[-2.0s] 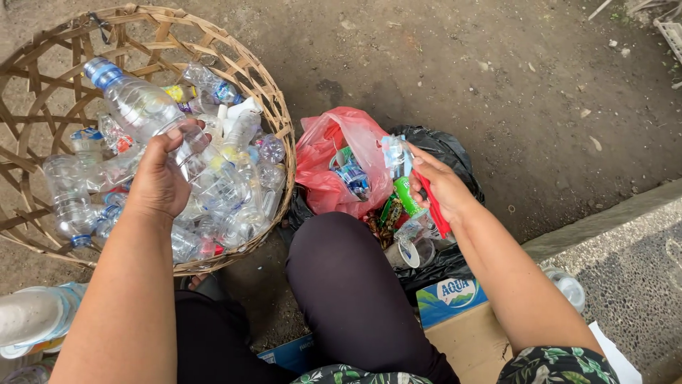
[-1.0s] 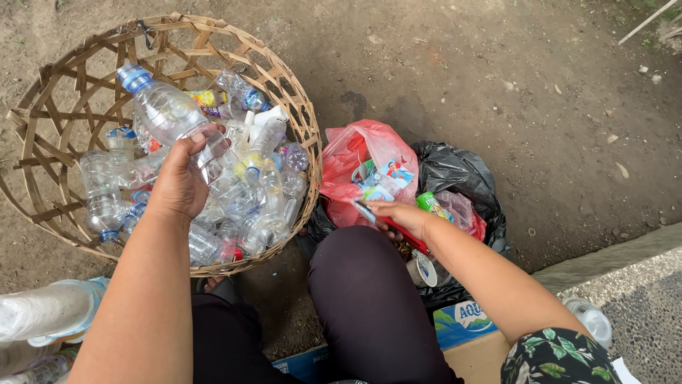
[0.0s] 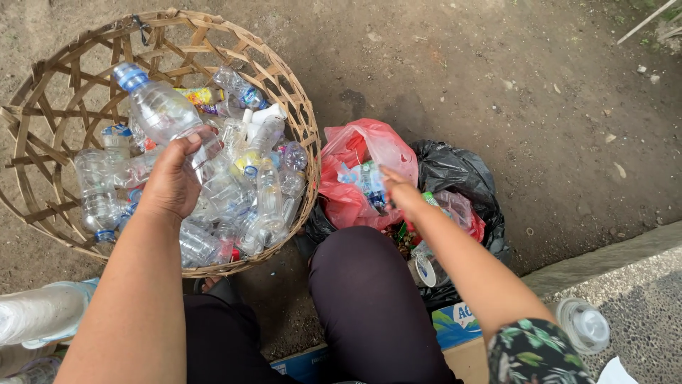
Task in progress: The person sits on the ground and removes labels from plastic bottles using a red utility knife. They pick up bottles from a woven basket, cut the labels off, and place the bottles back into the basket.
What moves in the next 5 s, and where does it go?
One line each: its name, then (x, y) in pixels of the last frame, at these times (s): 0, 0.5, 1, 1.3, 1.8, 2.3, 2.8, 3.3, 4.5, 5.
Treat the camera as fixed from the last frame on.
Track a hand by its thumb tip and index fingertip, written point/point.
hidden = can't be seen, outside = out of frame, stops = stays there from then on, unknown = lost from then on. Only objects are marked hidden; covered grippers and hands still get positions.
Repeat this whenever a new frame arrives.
red utility knife: (408, 222) (409, 222) (410, 223) (416, 221) (416, 188) (340, 203) (342, 205) (348, 195) (368, 205) (377, 213)
large clear bottle with blue neck: (176, 123) (171, 125) (154, 123) (136, 127) (185, 174) hidden hidden hidden hidden hidden
pale blue and white bottle label: (362, 177) (368, 189) (359, 194) stops
small clear bottle with blue neck: (240, 87) (240, 87) (240, 87) (240, 87) (240, 87) (240, 87) (240, 87) (240, 87) (240, 87) (229, 96)
left hand: (194, 142)/(206, 128) (190, 142)/(201, 130) (179, 131)/(181, 121) (164, 128)/(150, 120) (214, 184)/(189, 197) (250, 196)/(213, 192) (238, 198)/(213, 197) (145, 173)/(144, 169) (197, 141)/(186, 125) (230, 106)/(202, 87)
right hand: (386, 178)/(383, 166) (372, 204)/(374, 202) (392, 196)/(387, 189) (395, 196)/(393, 188) (410, 147)/(395, 140) (326, 158)/(305, 148) (331, 164)/(313, 157) (342, 155)/(323, 149) (371, 192)/(345, 185) unknown

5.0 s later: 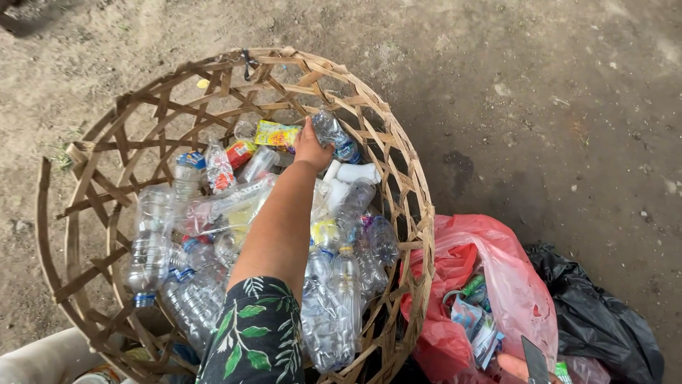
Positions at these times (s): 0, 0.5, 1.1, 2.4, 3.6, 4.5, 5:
red utility knife: (520, 380) (521, 381) outside outside outside outside outside
small clear bottle with blue neck: (335, 137) (333, 156) (396, 278) (357, 307) (346, 296) (352, 304) (360, 305)
blue bottle label: (344, 147) (357, 171) (397, 246) (357, 295) (344, 277) (350, 273) (360, 280)
left hand: (332, 146)/(308, 120) (332, 164)/(314, 148) (377, 333)/(362, 249) (368, 318)/(336, 250) (355, 293)/(322, 244) (349, 287)/(334, 258) (358, 293)/(339, 259)

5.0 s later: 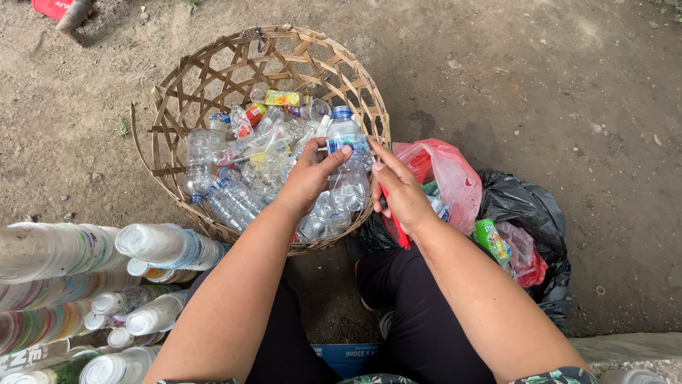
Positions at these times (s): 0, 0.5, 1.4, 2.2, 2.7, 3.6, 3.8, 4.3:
red utility knife: (392, 210) (400, 199) (399, 204) (402, 200) (478, 201) (490, 242) (471, 218) (421, 211)
small clear bottle with blue neck: (347, 153) (340, 152) (350, 155) (346, 157) (335, 148) (340, 151) (347, 153) (375, 158)
blue bottle label: (347, 144) (360, 141) (366, 135) (373, 133) (441, 143) (438, 214) (438, 214) hidden
left hand: (346, 147)/(334, 144) (350, 152)/(337, 143) (348, 158)/(340, 146) (345, 156)/(335, 149) (329, 154)/(330, 139) (336, 157)/(330, 144) (350, 162)/(334, 143) (381, 169)/(359, 148)
right hand: (377, 165)/(371, 139) (392, 158)/(383, 131) (383, 165)/(378, 139) (394, 158)/(385, 133) (472, 156)/(468, 134) (463, 215)/(459, 205) (450, 185)/(442, 177) (382, 190)/(387, 171)

